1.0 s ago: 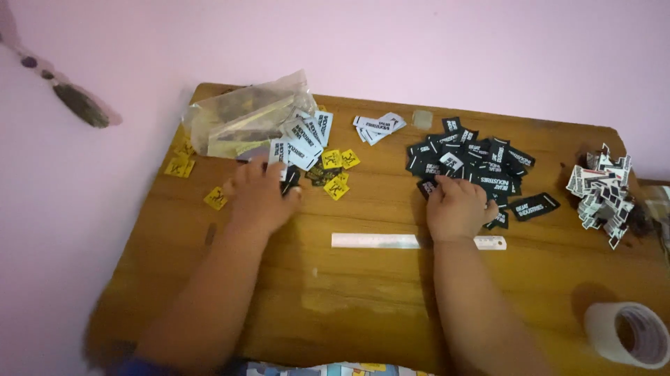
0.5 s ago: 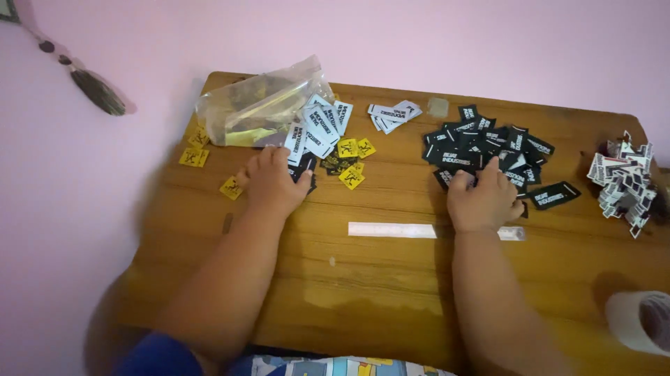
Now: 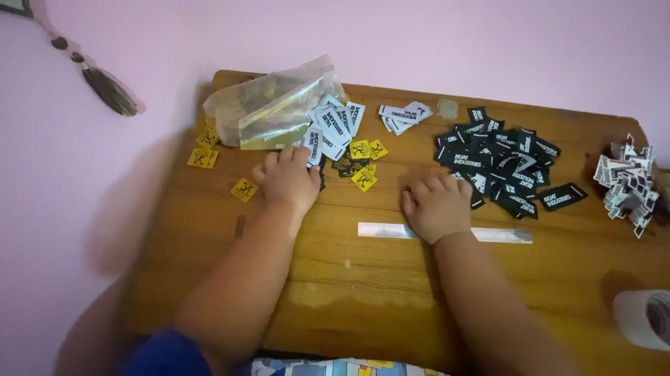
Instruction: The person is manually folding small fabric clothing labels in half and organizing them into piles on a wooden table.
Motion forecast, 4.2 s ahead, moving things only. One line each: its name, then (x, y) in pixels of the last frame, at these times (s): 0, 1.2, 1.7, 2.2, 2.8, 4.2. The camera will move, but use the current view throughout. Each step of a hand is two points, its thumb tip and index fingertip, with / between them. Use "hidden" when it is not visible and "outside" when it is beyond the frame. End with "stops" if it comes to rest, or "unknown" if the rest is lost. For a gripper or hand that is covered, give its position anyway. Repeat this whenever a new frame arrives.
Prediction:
black fabric label with white lettering: hidden (301, 156) (315, 152) (380, 214) (391, 218) (392, 228)
left hand: (315, 166)/(308, 155) (306, 162)/(299, 157) (304, 161)/(311, 162) (369, 221)/(370, 223) (376, 230)/(351, 231) (372, 235)/(362, 230)
right hand: (402, 195)/(411, 189) (408, 191)/(416, 186) (405, 201)/(415, 202) (379, 250)/(385, 200) (382, 225)/(383, 212) (411, 232)/(413, 224)

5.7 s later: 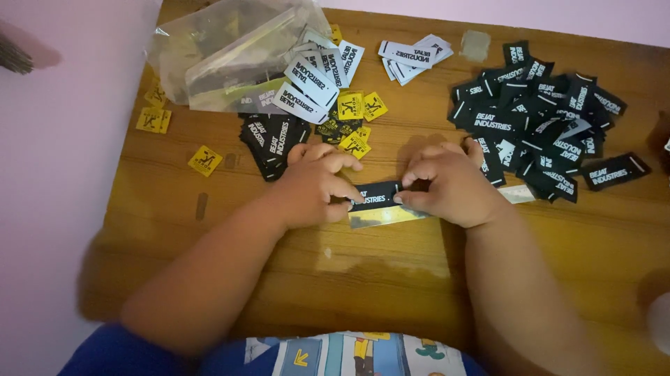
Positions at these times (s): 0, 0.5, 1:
right hand: (400, 201)/(405, 187) (397, 204)/(404, 186) (383, 198)/(391, 159)

